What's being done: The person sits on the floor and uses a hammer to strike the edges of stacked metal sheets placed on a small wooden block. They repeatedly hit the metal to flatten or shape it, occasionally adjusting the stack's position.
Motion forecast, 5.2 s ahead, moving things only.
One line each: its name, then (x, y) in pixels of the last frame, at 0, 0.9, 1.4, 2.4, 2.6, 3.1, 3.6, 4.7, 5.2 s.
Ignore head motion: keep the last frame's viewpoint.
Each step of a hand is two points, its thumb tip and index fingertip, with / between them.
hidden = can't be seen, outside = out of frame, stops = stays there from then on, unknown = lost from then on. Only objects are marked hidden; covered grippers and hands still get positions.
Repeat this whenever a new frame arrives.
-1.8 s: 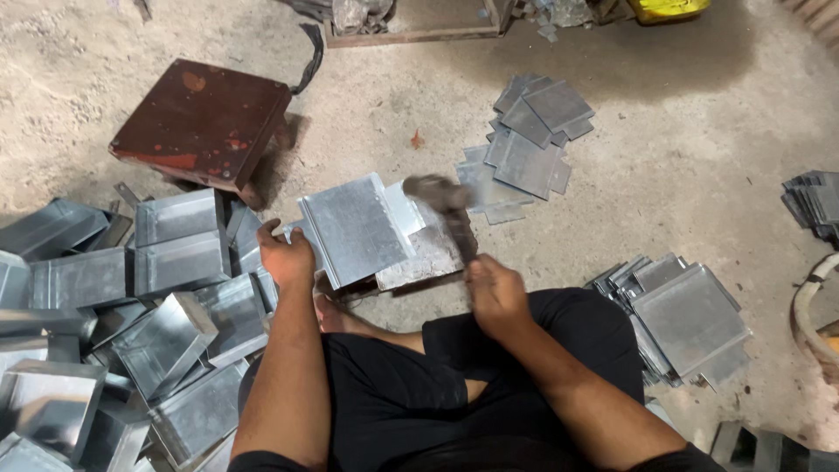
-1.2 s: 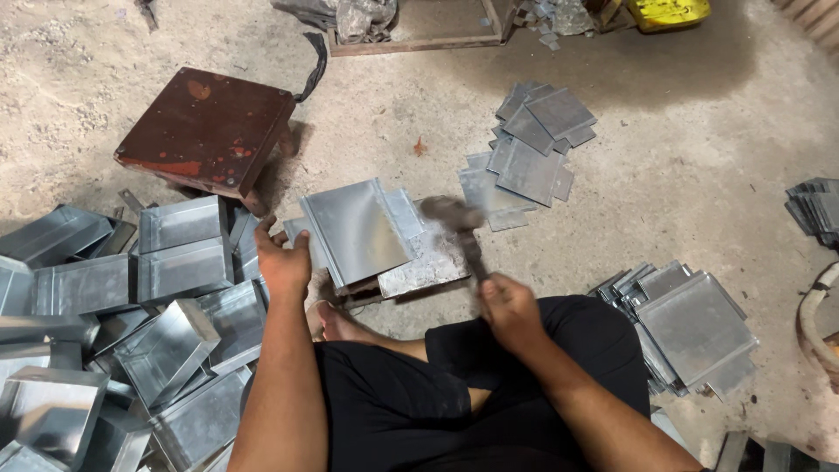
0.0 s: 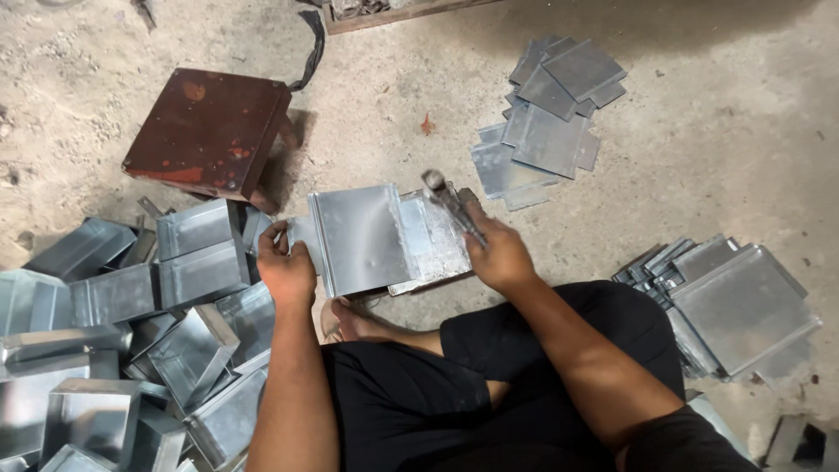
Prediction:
ball-peen hammer: (456, 211) (442, 213) (442, 225) (455, 223) (468, 232) (466, 208) (500, 202) (473, 219) (678, 271)
notched metal sheet with folded seams: (359, 240) (358, 239) (352, 240) (352, 237) (353, 240) (359, 241) (391, 233) (388, 249) (391, 252)
left hand: (299, 244)/(284, 223) (295, 244)/(280, 224) (290, 247)/(275, 229) (284, 246)/(274, 230) (287, 248)/(273, 235) (316, 254)/(308, 260) (327, 269)/(344, 236) (364, 262)/(306, 248) (369, 263)/(301, 244)
right hand: (465, 235)/(468, 201) (450, 234)/(448, 205) (450, 246)/(451, 218) (472, 247)/(466, 221) (473, 253)/(468, 234) (474, 227)/(478, 219) (494, 193)/(493, 211) (468, 233)/(479, 229) (568, 250)/(566, 211)

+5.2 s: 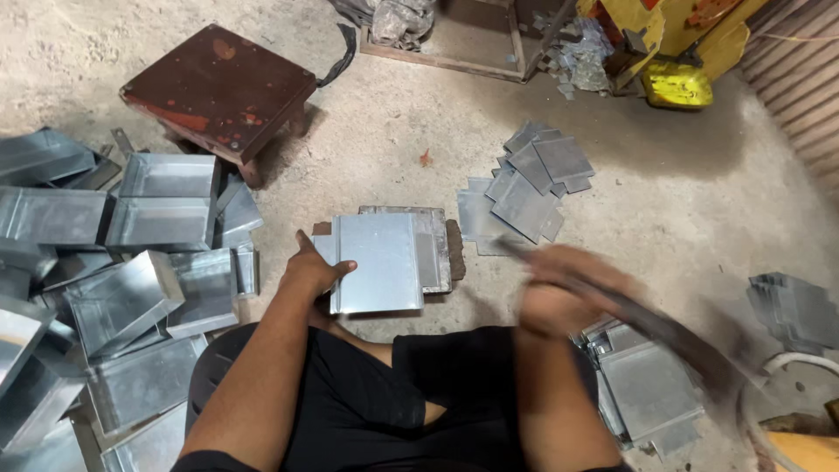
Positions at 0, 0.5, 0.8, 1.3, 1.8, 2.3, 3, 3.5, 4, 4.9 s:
ball-peen hammer: (649, 325) (641, 202) (437, 233) (502, 235) (619, 245) (624, 189) (638, 254) (591, 189) (446, 223) (592, 215)
left hand: (355, 267)/(291, 230) (356, 262)/(292, 228) (358, 261)/(294, 228) (357, 259)/(296, 228) (355, 255)/(295, 226) (347, 257)/(300, 251) (353, 249)/(308, 251) (348, 249)/(303, 253) (345, 246)/(307, 255) (339, 240)/(304, 251)
right hand: (563, 290)/(566, 258) (556, 226)/(555, 220) (447, 245)/(458, 233) (470, 254)/(483, 244) (534, 257)/(530, 257) (553, 237)/(550, 239) (542, 254)/(541, 254) (559, 230)/(558, 220) (452, 249)/(461, 234) (543, 253)/(547, 227)

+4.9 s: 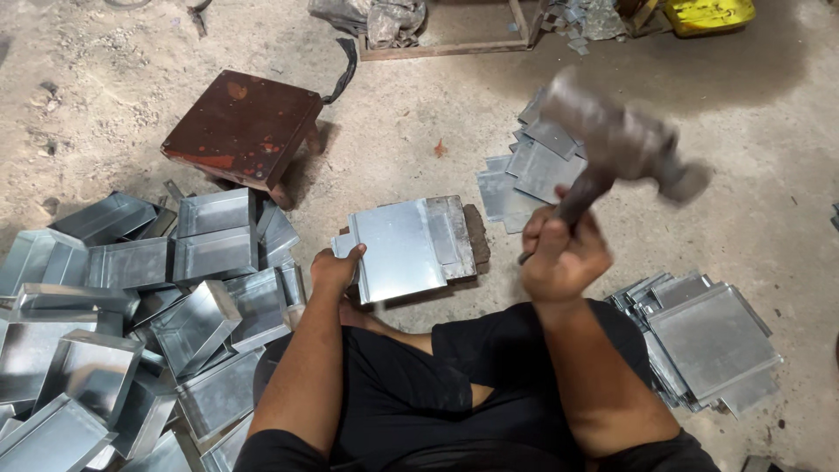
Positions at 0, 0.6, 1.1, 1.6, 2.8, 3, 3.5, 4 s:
ball-peen hammer: (593, 181) (570, 172) (503, 164) (465, 196) (467, 214) (564, 143) (490, 171) (463, 230)
right hand: (547, 228)/(549, 201) (538, 227)/(537, 200) (507, 213)/(515, 190) (478, 229)/(484, 209) (479, 243)/(486, 224) (539, 209)/(539, 184) (497, 217)/(507, 195) (474, 260)/(482, 239)

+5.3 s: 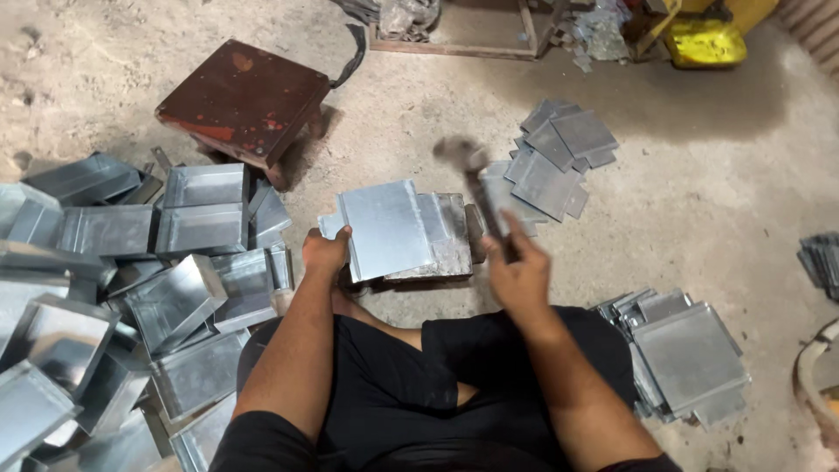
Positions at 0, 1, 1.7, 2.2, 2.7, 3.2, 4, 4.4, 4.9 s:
ball-peen hammer: (480, 194) (448, 243) (444, 226) (453, 246) (510, 248) (550, 223) (454, 261) (459, 260) (461, 265)
notched metal sheet with folded seams: (384, 229) (379, 227) (374, 223) (376, 225) (378, 228) (373, 227) (371, 222) (365, 222) (338, 219)
left hand: (349, 231)/(320, 236) (347, 229)/(320, 233) (340, 225)/(310, 227) (343, 229)/(312, 232) (343, 231)/(313, 235) (338, 230)/(308, 234) (334, 225)/(304, 230) (323, 228)/(293, 232) (287, 216)/(290, 216)
right hand: (488, 245)/(503, 217) (455, 265)/(465, 246) (452, 258)/(458, 238) (464, 267)/(473, 249) (492, 272)/(500, 256) (524, 266)/(526, 244) (462, 289)/(464, 278) (465, 282)/(465, 286) (455, 280)/(459, 286)

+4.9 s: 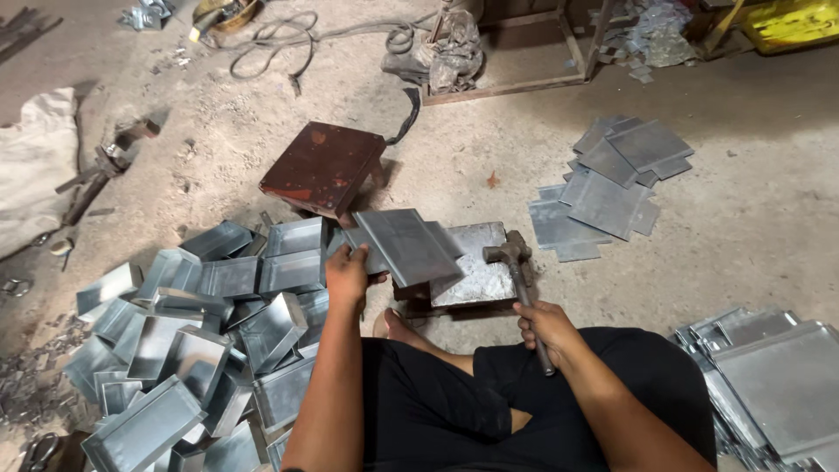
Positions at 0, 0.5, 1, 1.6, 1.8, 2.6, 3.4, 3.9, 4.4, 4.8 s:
ball-peen hammer: (522, 288) (555, 299) (556, 281) (515, 277) (521, 289) (516, 276) (480, 265) (480, 265) (521, 273) (517, 274)
notched metal sheet with folded seams: (405, 248) (456, 252) (461, 260) (453, 264) (456, 274) (453, 265) (466, 262) (465, 262) (460, 260) (450, 270)
left hand: (362, 246)/(366, 247) (505, 253)/(497, 231) (435, 234)/(411, 221) (422, 257)/(397, 241) (424, 269)/(395, 261) (419, 251)/(394, 251) (430, 247)/(402, 248) (430, 248)/(402, 246) (424, 251)/(390, 237) (426, 255)/(383, 251)
right hand: (516, 303)/(521, 310) (535, 297)/(548, 306) (538, 292)/(545, 292) (515, 313)/(524, 294) (516, 312)/(523, 305) (511, 288)/(512, 298) (511, 254)/(485, 248) (467, 275)/(470, 262) (525, 293)/(544, 288) (511, 282)/(514, 289)

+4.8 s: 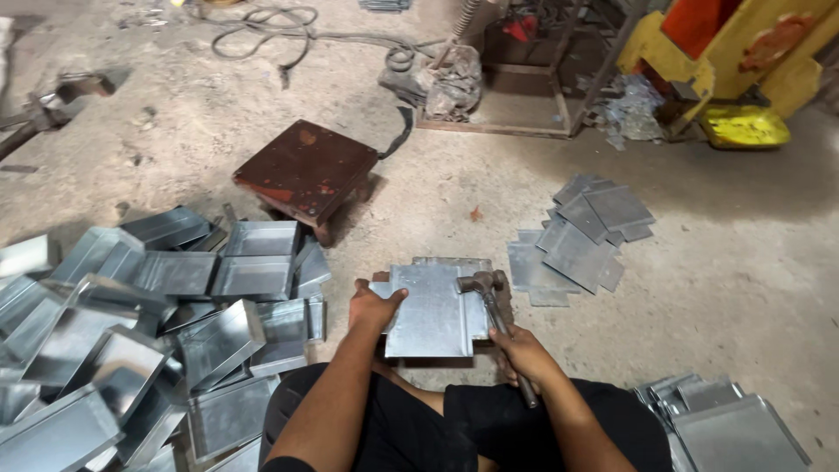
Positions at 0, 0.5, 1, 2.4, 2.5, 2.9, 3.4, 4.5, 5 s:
ball-peen hammer: (501, 325) (509, 296) (485, 311) (505, 310) (506, 310) (752, 385) (532, 279) (612, 310) (652, 257)
notched metal sheet with folded seams: (429, 311) (429, 320) (430, 319) (425, 325) (425, 323) (425, 329) (429, 328) stops
left hand: (407, 293)/(360, 283) (407, 300)/(374, 300) (405, 299)/(369, 299) (402, 291)/(372, 293) stops
right hand: (493, 332)/(493, 338) (504, 331)/(511, 316) (489, 342)/(494, 326) (503, 330)/(509, 332) (505, 328)/(512, 330) (709, 396)/(666, 341) (532, 305)/(525, 317) (584, 326)/(574, 300) (616, 302)/(589, 290)

